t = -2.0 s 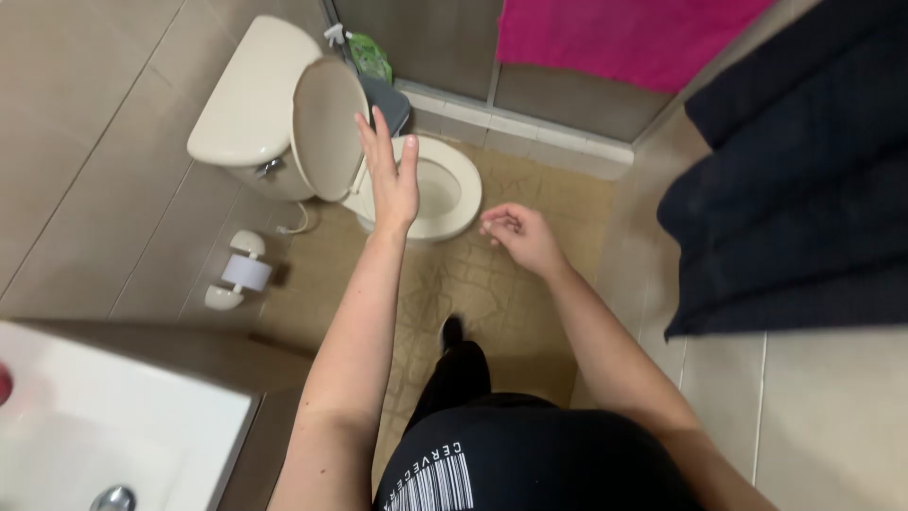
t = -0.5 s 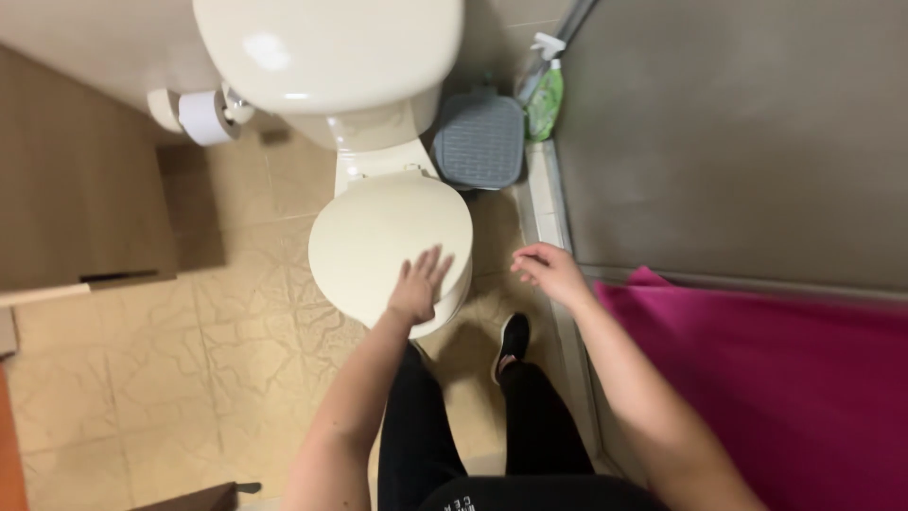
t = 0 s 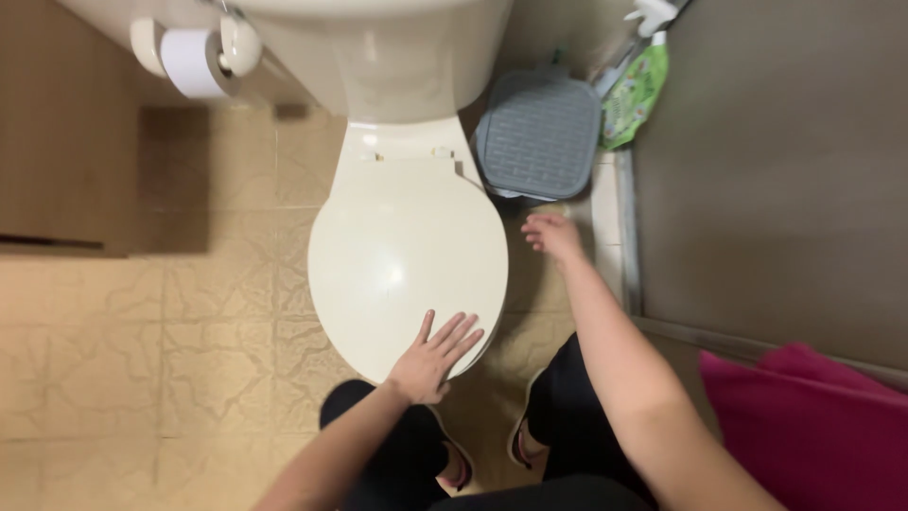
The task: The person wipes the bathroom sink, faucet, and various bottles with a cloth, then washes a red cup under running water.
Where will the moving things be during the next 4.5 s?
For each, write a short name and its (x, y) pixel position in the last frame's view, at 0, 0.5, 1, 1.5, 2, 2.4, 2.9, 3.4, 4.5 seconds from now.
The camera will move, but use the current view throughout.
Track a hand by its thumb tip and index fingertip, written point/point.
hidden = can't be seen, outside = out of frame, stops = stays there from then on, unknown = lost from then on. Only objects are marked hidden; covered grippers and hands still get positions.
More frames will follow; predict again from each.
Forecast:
gray woven-pattern trash bin: (539, 135) (539, 131) (572, 223) (562, 224) stops
green toilet brush in holder: hidden (554, 126) (554, 126) (554, 126) (539, 97) (544, 107) (521, 127) (505, 121) (505, 121)
pale blue cleaning cloth: hidden hidden (551, 132) (551, 132) (551, 132) (551, 132) (551, 132) (551, 132) (544, 88)
left hand: (441, 386)/(482, 331) (526, 194)/(513, 145) (525, 147)/(509, 120) (550, 134)/(538, 114) (519, 120)/(514, 107) (521, 121)/(518, 108) (526, 124)/(519, 109) (571, 167)/(531, 99) (561, 166)/(528, 105)
right hand: (529, 222)/(528, 219) (530, 168)/(529, 177) (564, 271)/(563, 278) (570, 116)/(570, 115) (541, 56)/(545, 57) (573, 55)/(573, 64) (518, 96)/(523, 102) (538, 138)/(533, 130) (522, 80)/(529, 79)

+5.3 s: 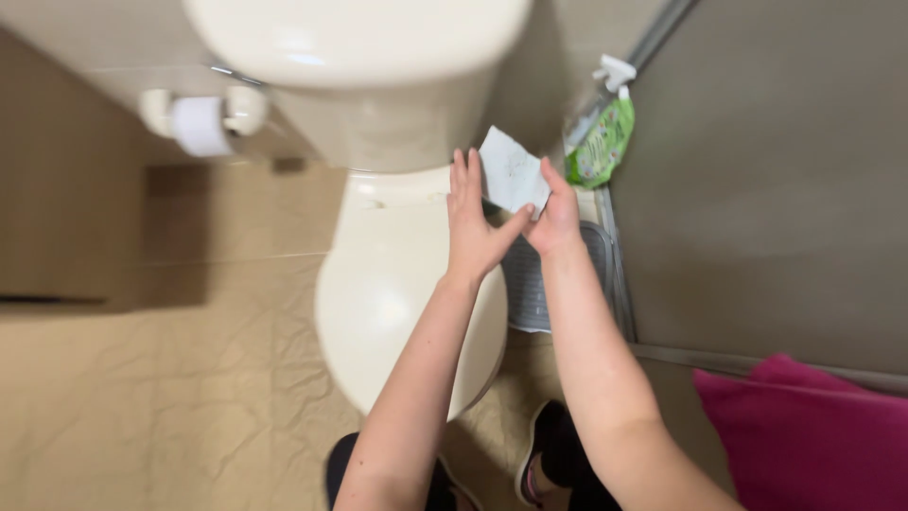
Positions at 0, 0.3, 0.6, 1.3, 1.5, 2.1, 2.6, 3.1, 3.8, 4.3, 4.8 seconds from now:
pale blue cleaning cloth: (512, 172) (328, 144) outside hidden hidden hidden hidden hidden outside outside outside
left hand: (531, 209)/(470, 150) (395, 230)/(284, 134) outside outside unknown
right hand: (539, 148)/(517, 154) (395, 108)/(366, 125) outside unknown

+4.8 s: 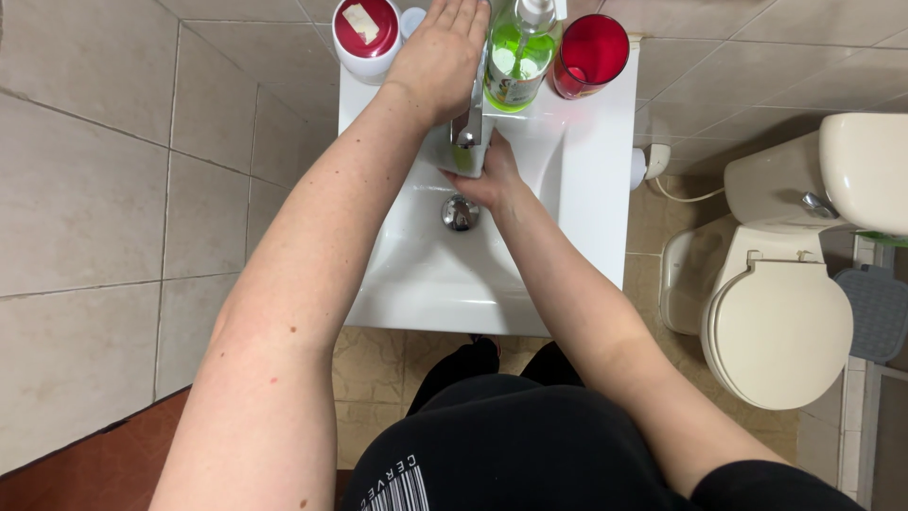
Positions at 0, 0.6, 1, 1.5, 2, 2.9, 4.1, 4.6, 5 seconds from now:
pale blue cleaning cloth: (463, 150) (465, 156) (445, 167) (438, 238) (455, 240) (524, 226) (464, 274) (363, 148) (343, 243)
chrome faucet lever: (482, 31) (487, 40) (476, 73) stops
left hand: (464, 60)/(486, 1) (475, 61)/(491, 10) (409, 170)/(365, 131) (406, 273)/(374, 241) (414, 269)/(381, 242) (413, 270)/(382, 251) (435, 323)/(399, 321) stops
right hand: (466, 119)/(460, 114) (466, 127)/(459, 119) (459, 147)/(449, 142) (430, 263)/(426, 232) (448, 263)/(436, 236) (496, 256)/(507, 215) (481, 289)/(446, 277) (375, 166)/(338, 145) (361, 262)/(332, 246)

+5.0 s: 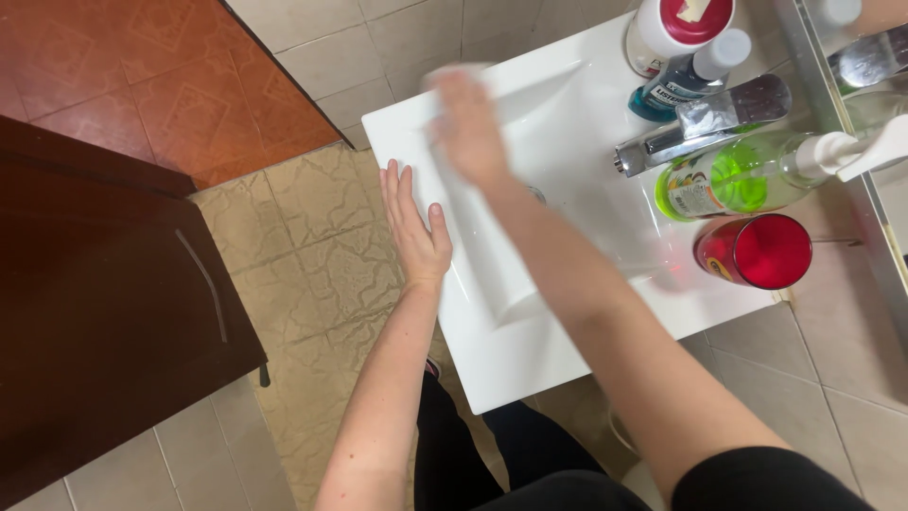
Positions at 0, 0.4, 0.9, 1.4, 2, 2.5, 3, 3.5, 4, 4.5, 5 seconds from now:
pale blue cleaning cloth: (457, 85) (447, 146) (459, 183) (509, 159) (558, 210) (565, 194) (529, 254) (500, 229) (502, 214) (508, 194) (542, 213)
left hand: (431, 205)/(408, 168) (435, 206)/(411, 170) (437, 206)/(419, 170) (433, 205)/(417, 173) (436, 206)/(420, 176) (440, 203)/(426, 177) stops
right hand: (445, 114)/(450, 74) (436, 144)/(455, 125) (459, 204)/(451, 169) (484, 188)/(495, 145) (559, 241)/(542, 205) (566, 221)/(546, 184) (529, 280)/(522, 239) (506, 259)/(497, 223) (504, 216)/(505, 219) (509, 195)/(513, 182) (543, 202)/(554, 209)

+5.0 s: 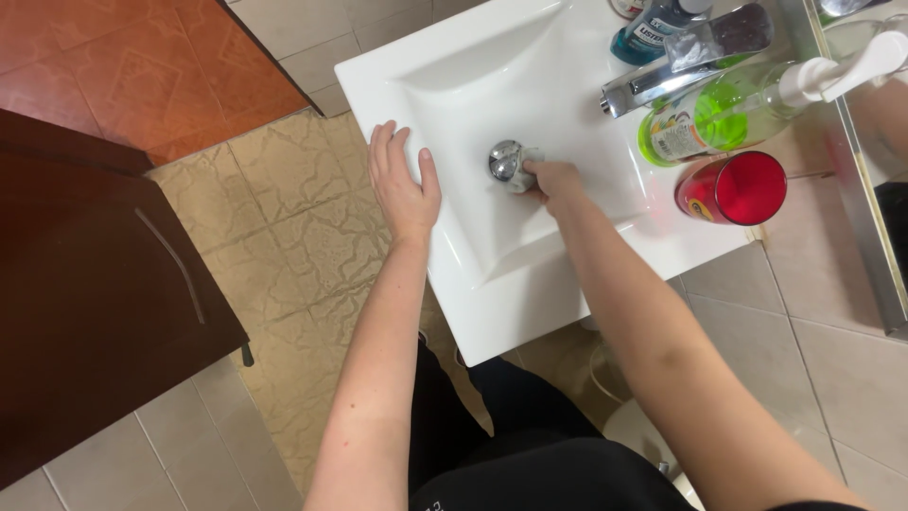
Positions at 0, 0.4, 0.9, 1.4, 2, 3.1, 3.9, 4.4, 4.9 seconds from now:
pale blue cleaning cloth: (524, 170) (519, 155) (490, 156) (519, 182) (460, 178) (485, 276) (499, 252) (497, 270) (499, 226)
left hand: (422, 151)/(407, 132) (424, 152)/(407, 133) (415, 152)/(400, 133) (422, 151)/(406, 134) (424, 157)/(411, 137) (385, 207)/(389, 176) (448, 253)/(447, 213) (466, 231)/(462, 197) (692, 225)/(698, 199)
right hand: (524, 158)/(535, 166) (501, 136)/(525, 138) (478, 158)/(489, 151) (518, 170)/(524, 173) (455, 202)/(451, 176) (460, 306)/(477, 263) (507, 247)/(511, 241) (483, 274)/(491, 258) (500, 241)/(491, 215)

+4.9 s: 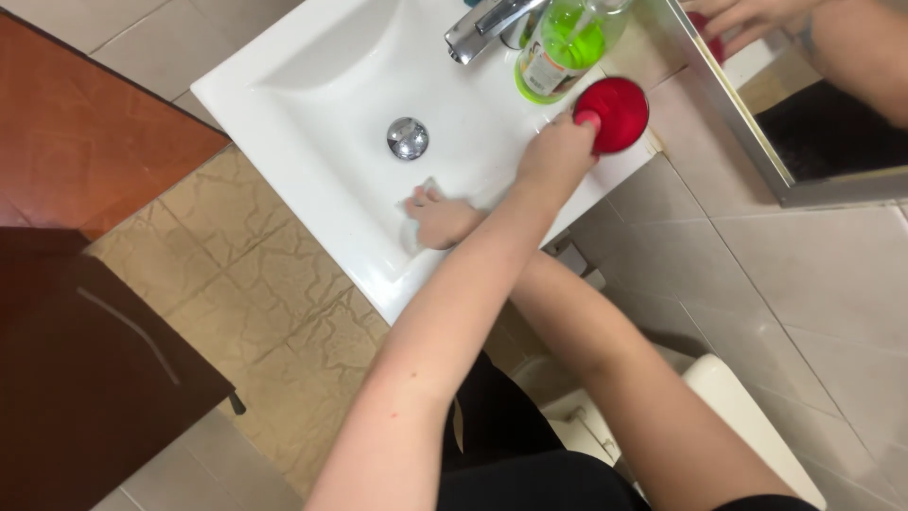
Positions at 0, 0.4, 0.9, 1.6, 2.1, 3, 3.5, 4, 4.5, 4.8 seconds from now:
pale blue cleaning cloth: (423, 210) (459, 151) (467, 132) (583, 113) (586, 88) (571, 72) (515, 141) (486, 228) (564, 159) (387, 288)
green soap pump bottle: (567, 45) (567, 45) (567, 45) (567, 45) (559, 62) (451, 164) (464, 150) (539, 79) (618, 57) (596, 79)
red translucent cup: (609, 116) (379, 108) (348, 80) (360, 64) stops
left hand: (591, 156)/(590, 129) (396, 153)/(382, 144) (365, 118)/(345, 112) (458, 72)/(443, 16) (596, 59)/outside (473, 166)/(436, 127) (482, 156)/(447, 117) (561, 87)/(525, 26) (658, 70)/(621, 21) (408, 100)/(408, 80)
right hand: (426, 224)/(414, 201) (448, 190)/(439, 152) (455, 170)/(441, 139) (555, 152)/(559, 111) (547, 133)/(564, 83) (553, 99)/(568, 49) (511, 173)/(490, 139) (491, 267)/(469, 226) (551, 200)/(543, 159) (397, 334)/(368, 302)

